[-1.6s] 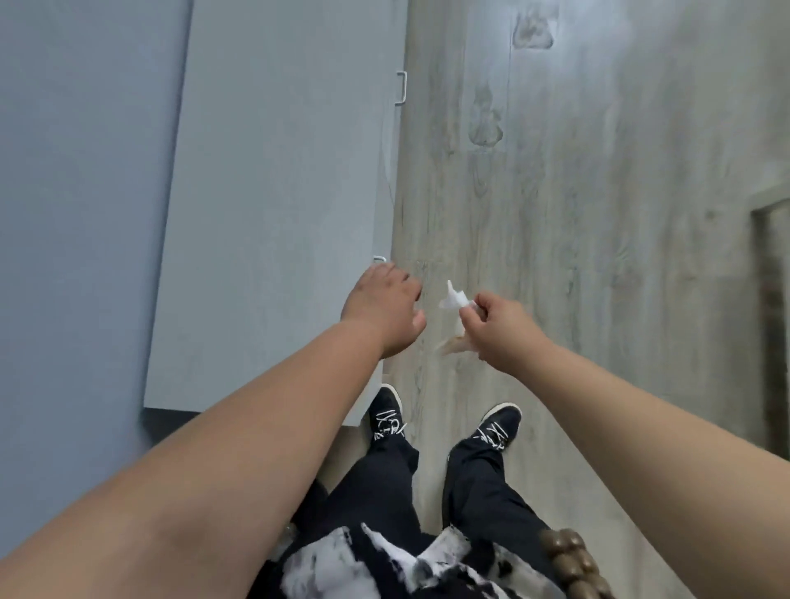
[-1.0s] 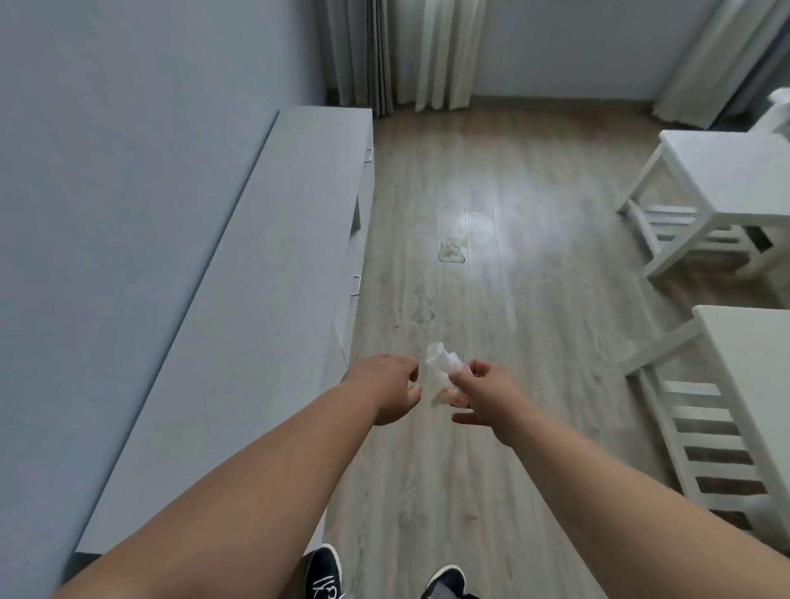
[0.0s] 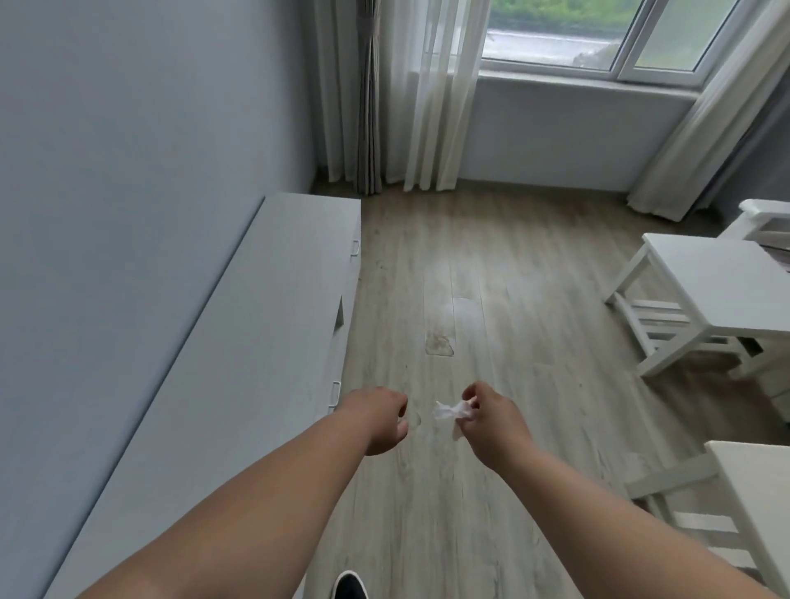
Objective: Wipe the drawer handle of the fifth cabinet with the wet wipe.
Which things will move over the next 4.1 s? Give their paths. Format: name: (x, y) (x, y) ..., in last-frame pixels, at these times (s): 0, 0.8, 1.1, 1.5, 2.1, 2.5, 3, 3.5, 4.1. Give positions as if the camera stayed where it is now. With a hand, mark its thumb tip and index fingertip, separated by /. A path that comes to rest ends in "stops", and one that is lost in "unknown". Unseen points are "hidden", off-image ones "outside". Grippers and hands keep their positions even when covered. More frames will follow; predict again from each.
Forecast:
white wet wipe: (456, 413) (462, 298) (467, 270) (440, 231) (387, 193) (378, 201) (383, 238) (368, 247) (362, 236)
left hand: (406, 417)/(398, 411) (412, 295)/(405, 294) (423, 263)/(416, 265) (399, 235)/(392, 239) (355, 194)/(351, 199) (344, 204)/(341, 210) (356, 236)/(354, 241) (353, 247)/(345, 239) (351, 245)/(346, 233)
right hand: (467, 413)/(464, 406) (476, 296)/(471, 299) (477, 264)/(467, 268) (443, 232)/(443, 238) (391, 189)/(390, 194) (385, 201)/(380, 203) (383, 237)/(385, 241) (368, 244)/(371, 251) (365, 234)/(366, 234)

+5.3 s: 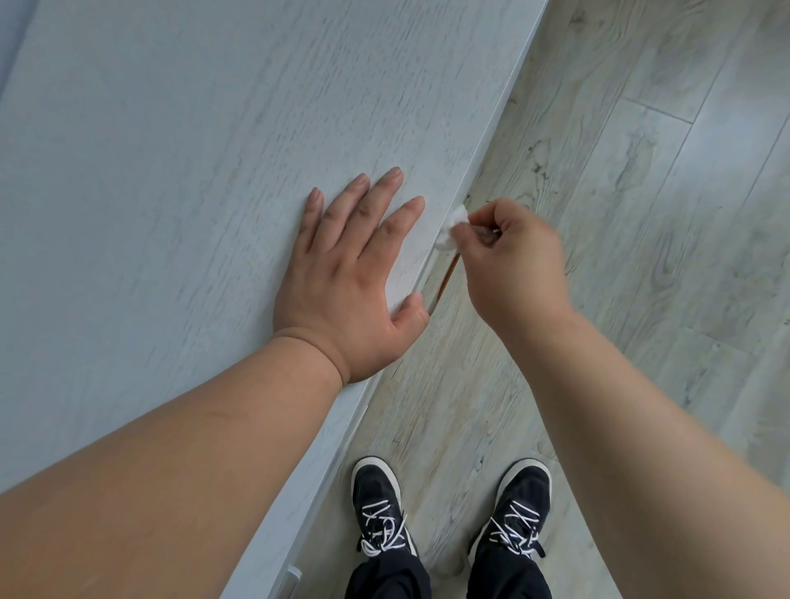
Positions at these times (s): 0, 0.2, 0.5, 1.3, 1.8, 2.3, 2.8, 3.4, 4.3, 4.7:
white wet wipe: (456, 230) (459, 230) (451, 231) (449, 236) (455, 238) (447, 240) (448, 235) (452, 253) (453, 252) (442, 262)
right hand: (463, 224)/(465, 233) (465, 227)/(469, 238) (457, 217)/(454, 224) (461, 224)/(449, 236) (466, 228)/(454, 244) (454, 222)/(444, 235) (457, 219)/(444, 224) (464, 248)/(453, 233) (451, 263)/(467, 227) (440, 252)/(451, 261)

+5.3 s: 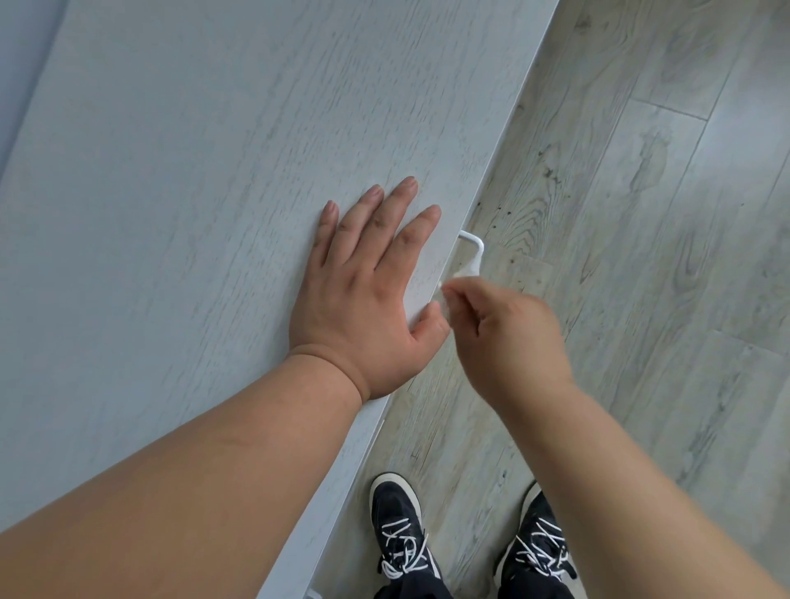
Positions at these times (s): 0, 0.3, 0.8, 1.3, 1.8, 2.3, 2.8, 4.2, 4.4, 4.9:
white wet wipe: (458, 280) (457, 276) (450, 300) (459, 294) (444, 348) (439, 323) (432, 325) (445, 327) stops
left hand: (431, 296)/(422, 206) (429, 297)/(423, 205) (429, 301)/(423, 206) (431, 308)/(425, 205) (438, 322)/(428, 205) (406, 361)/(412, 259) stops
right hand: (456, 298)/(448, 308) (467, 277)/(464, 294) (457, 281)/(453, 295) (452, 325)/(438, 327) (442, 327)/(435, 331) (434, 320)/(427, 321) (434, 322)/(427, 337) (438, 323)/(443, 342) (437, 323)/(449, 330) (444, 331)/(442, 336)

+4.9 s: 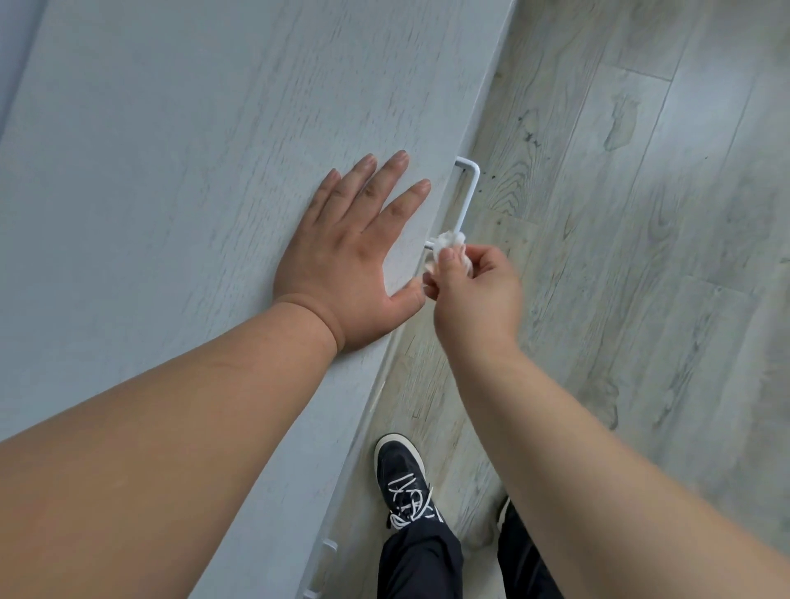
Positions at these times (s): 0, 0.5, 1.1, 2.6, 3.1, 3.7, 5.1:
white wet wipe: (449, 248) (474, 218) (480, 173) (464, 168) (468, 162) (466, 175) (467, 174)
left hand: (415, 269)/(414, 176) (423, 238)/(420, 163) (429, 177)/(421, 97) stops
right hand: (447, 251)/(445, 256) (473, 219)/(472, 236) (484, 185)/(479, 176) (464, 172)/(457, 176) (462, 162)/(464, 163) stops

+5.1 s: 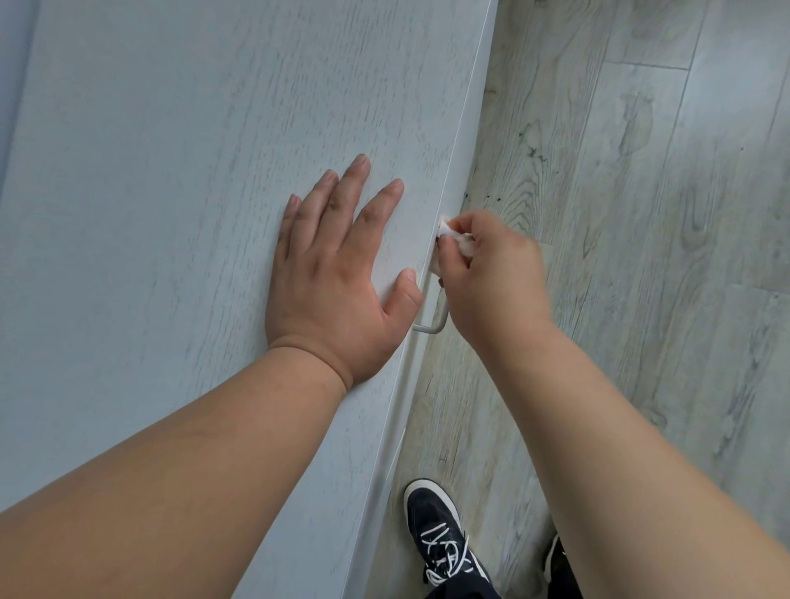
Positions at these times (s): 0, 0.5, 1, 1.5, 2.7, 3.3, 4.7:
white wet wipe: (453, 242) (450, 238) (456, 239) (450, 236) (461, 265) (452, 264) (438, 288)
right hand: (448, 232)/(447, 233) (452, 231)/(446, 234) (456, 232)/(461, 246) (455, 236)/(454, 250) (445, 261)/(459, 260) (457, 261)/(452, 231) (457, 266)/(457, 287)

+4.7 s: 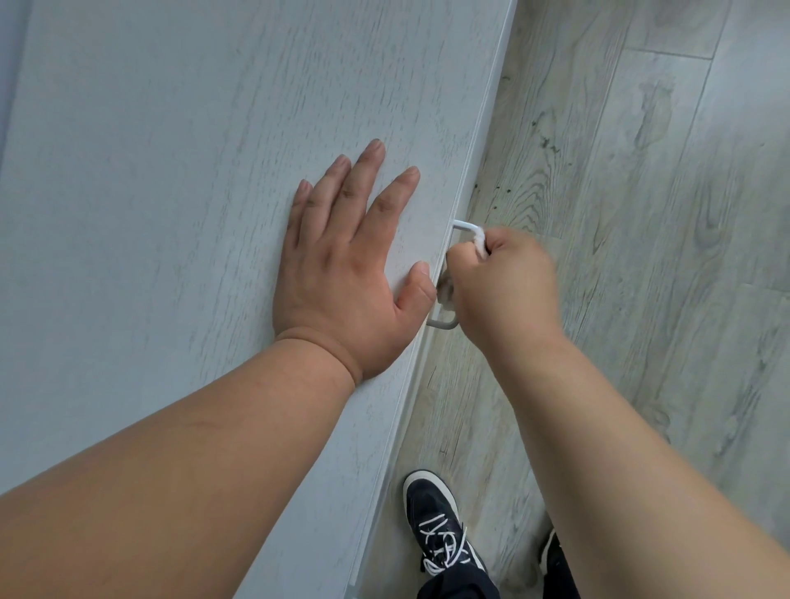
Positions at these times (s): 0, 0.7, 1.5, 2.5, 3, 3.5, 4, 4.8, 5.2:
white wet wipe: (449, 282) (447, 291) (462, 270) (461, 306) (458, 312) (455, 322) (466, 285) (463, 295) (444, 316)
right hand: (470, 260)/(469, 281) (471, 255)/(472, 285) (477, 252)/(498, 283) (445, 309)/(443, 324) (442, 317)/(451, 340) (436, 316)/(444, 344) (472, 301)/(464, 297) (455, 299)/(466, 304) (445, 310)/(444, 307)

